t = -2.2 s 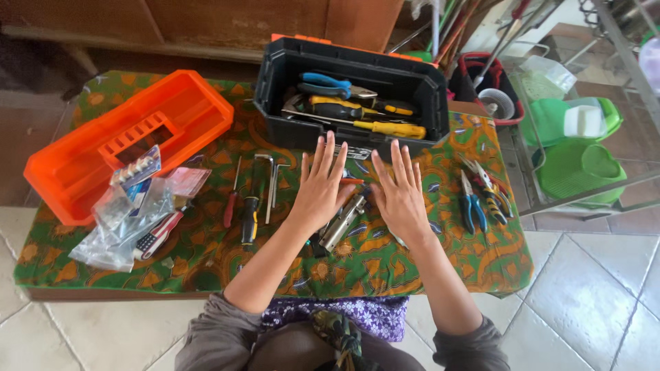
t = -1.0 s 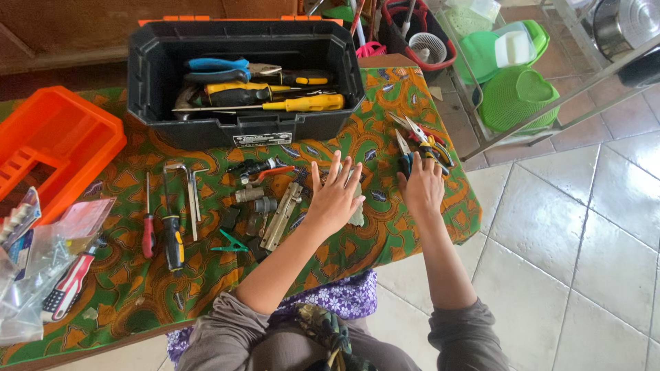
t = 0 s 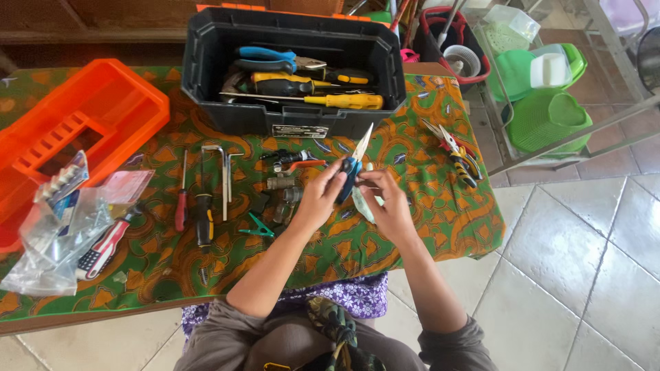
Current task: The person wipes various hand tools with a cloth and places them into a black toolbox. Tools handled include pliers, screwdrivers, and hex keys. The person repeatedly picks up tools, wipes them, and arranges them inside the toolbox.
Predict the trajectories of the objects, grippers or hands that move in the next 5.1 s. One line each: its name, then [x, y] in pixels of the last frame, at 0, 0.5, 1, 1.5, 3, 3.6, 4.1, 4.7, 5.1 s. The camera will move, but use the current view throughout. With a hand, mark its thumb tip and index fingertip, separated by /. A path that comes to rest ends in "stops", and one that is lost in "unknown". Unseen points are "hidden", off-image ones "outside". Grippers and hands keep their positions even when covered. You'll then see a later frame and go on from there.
blue-handled needle-nose pliers: [353, 167] [317, 179] [314, 195] [303, 198] [287, 203] [283, 209] [298, 166] [314, 175] [309, 188]
pale green wiping cloth: [364, 202] [375, 187] [340, 156] [351, 160] [341, 197] [329, 204] [330, 195] [351, 155] [349, 164]
left hand: [345, 177]/[346, 159] [309, 183]/[319, 167] [309, 196]/[317, 178] [310, 200]/[313, 176] [300, 200]/[301, 188] [293, 205]/[298, 195] [312, 191]/[317, 171] [311, 183]/[312, 167] [313, 196]/[311, 178]
right hand: [361, 188]/[363, 176] [382, 188]/[386, 174] [337, 172]/[328, 148] [344, 171]/[350, 148] [324, 187]/[310, 172] [328, 208]/[317, 186] [331, 182]/[327, 175] [358, 168]/[352, 150] [354, 158]/[344, 147]

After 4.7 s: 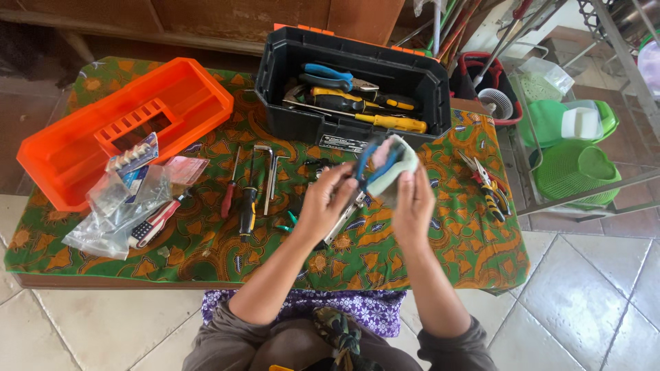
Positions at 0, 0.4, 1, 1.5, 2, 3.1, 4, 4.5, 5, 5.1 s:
blue-handled needle-nose pliers: [368, 173] [364, 183] [356, 172] [355, 180] [352, 188] [345, 171] [350, 173] [350, 173] [353, 182] [357, 188]
pale green wiping cloth: [394, 165] [391, 173] [374, 165] [392, 164] [367, 199] [369, 201] [370, 197] [379, 198] [378, 169] [373, 187]
left hand: [356, 184]/[358, 170] [358, 195]/[358, 179] [349, 184]/[347, 169] [346, 185]/[347, 173] [352, 188]/[351, 178] [343, 186]/[341, 174] [349, 183]/[342, 173] [347, 180]/[341, 168] [351, 191]/[347, 178] [354, 193]/[350, 179]
right hand: [404, 175]/[400, 159] [402, 165]/[392, 155] [363, 186]/[374, 164] [398, 169]/[398, 155] [364, 198]/[365, 175] [371, 187]/[377, 184] [375, 187]/[387, 173] [384, 185]/[377, 177] [394, 177]/[392, 171] [386, 182]/[386, 176]

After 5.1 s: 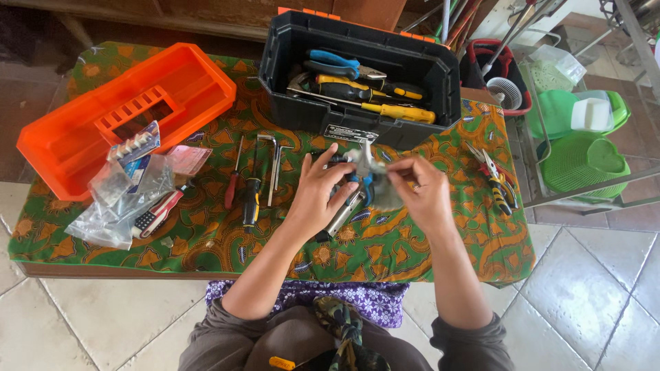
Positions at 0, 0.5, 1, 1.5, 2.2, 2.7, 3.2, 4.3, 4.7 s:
blue-handled needle-nose pliers: [361, 180] [355, 169] [357, 170] [357, 171] [365, 168] [362, 181] [358, 178] [338, 161] [337, 155]
pale green wiping cloth: [377, 179] [388, 195] [374, 186] [369, 197] [373, 192] [387, 182] [409, 179] [377, 158] [359, 168]
left hand: [357, 186]/[354, 171] [350, 178]/[348, 164] [354, 179]/[350, 164] [349, 178]/[353, 163] [356, 180]/[358, 164] [355, 185]/[362, 171] [346, 182]/[349, 173] [338, 172]/[334, 159] [342, 165]/[335, 158]
right hand: [391, 175]/[391, 168] [395, 181]/[393, 173] [379, 187]/[378, 182] [369, 190]/[375, 175] [377, 175]/[387, 170] [398, 161]/[412, 158] [420, 163]/[431, 150] [378, 164]/[381, 146] [362, 173]/[367, 142]

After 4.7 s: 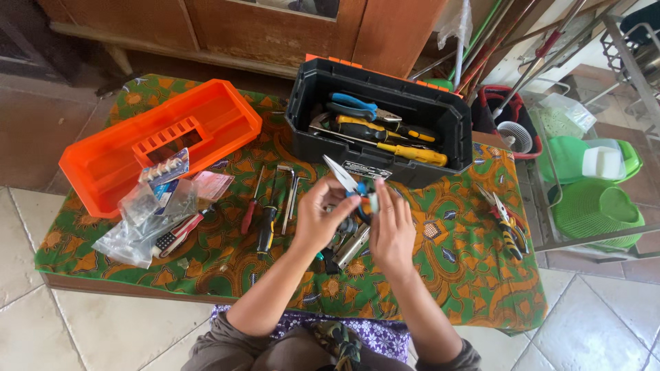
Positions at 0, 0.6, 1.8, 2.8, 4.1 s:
blue-handled needle-nose pliers: [355, 190] [370, 167] [353, 122] [347, 116] [347, 116]
pale green wiping cloth: [373, 202] [395, 228] stops
left hand: [358, 199]/[351, 191] [373, 164]/[373, 155] [334, 132]/[329, 120] [306, 195]/[297, 158] [244, 228]/[240, 212]
right hand: [377, 207]/[383, 179] [405, 176]/[408, 150] [370, 130]/[369, 117] [341, 191]/[343, 163] [279, 236]/[269, 210]

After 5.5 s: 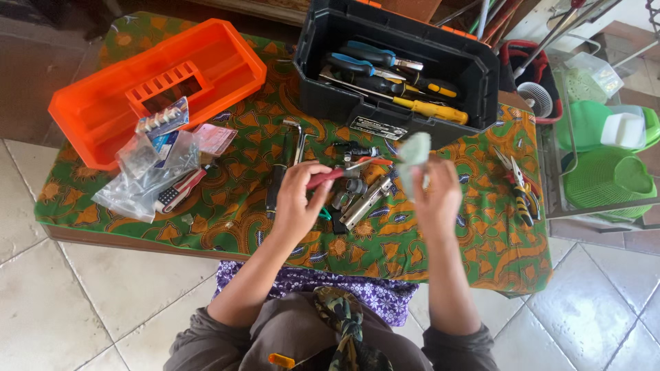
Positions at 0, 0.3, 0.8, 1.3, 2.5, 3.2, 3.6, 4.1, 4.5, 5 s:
pale green wiping cloth: [412, 160] [356, 175] [353, 182] [380, 168] [390, 137] [379, 145] [357, 162] [358, 169] [365, 171] [408, 182]
red-handled screwdriver: [332, 175] [335, 178] [321, 156] [327, 133] [373, 168] [361, 151] [342, 132] [339, 147] [339, 155] [386, 172]
left hand: [331, 180]/[328, 170] [335, 182]/[333, 172] [330, 169]/[324, 147] [326, 163]/[329, 149] [361, 189]/[357, 171] [356, 172]/[356, 161] [344, 160]/[342, 149] [336, 154]/[330, 124] [330, 152]/[327, 133] [367, 182]/[370, 158]
right hand: [413, 171]/[420, 171] [368, 174]/[366, 163] [364, 175]/[365, 166] [387, 169]/[393, 176] [402, 136]/[394, 142] [378, 162]/[384, 137] [358, 183]/[361, 157] [357, 181]/[358, 144] [370, 181]/[372, 157] [414, 196]/[419, 183]

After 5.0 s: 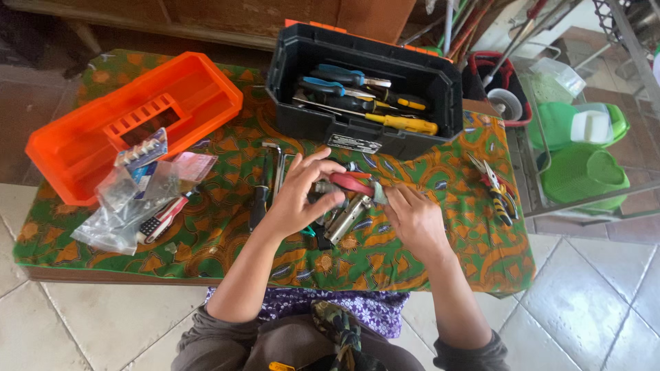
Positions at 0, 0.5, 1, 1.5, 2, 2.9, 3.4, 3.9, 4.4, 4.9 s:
pale green wiping cloth: [379, 194] [379, 194] [376, 193] [385, 175] [383, 180] [383, 215] stops
red-handled screwdriver: [355, 185] [359, 184] [351, 169] [365, 186] [373, 196] [390, 176] [384, 167] [405, 133] [418, 122] [412, 125]
left hand: [340, 196]/[340, 174] [352, 189]/[351, 173] [359, 183]/[360, 159] [369, 188]/[372, 176] [375, 206]/[371, 198] [382, 191]/[380, 175] [394, 180]/[390, 160] [391, 141]/[395, 124] [381, 121]/[382, 112] [365, 116]/[363, 117]
right hand: [386, 206]/[388, 193] [386, 204]/[391, 193] [381, 201]/[388, 194] [383, 180]/[382, 157] [383, 180]/[392, 180] [392, 196]/[401, 172] [400, 179]/[403, 157] [416, 150]/[429, 127] [426, 128]/[433, 111] [422, 126]/[429, 120]

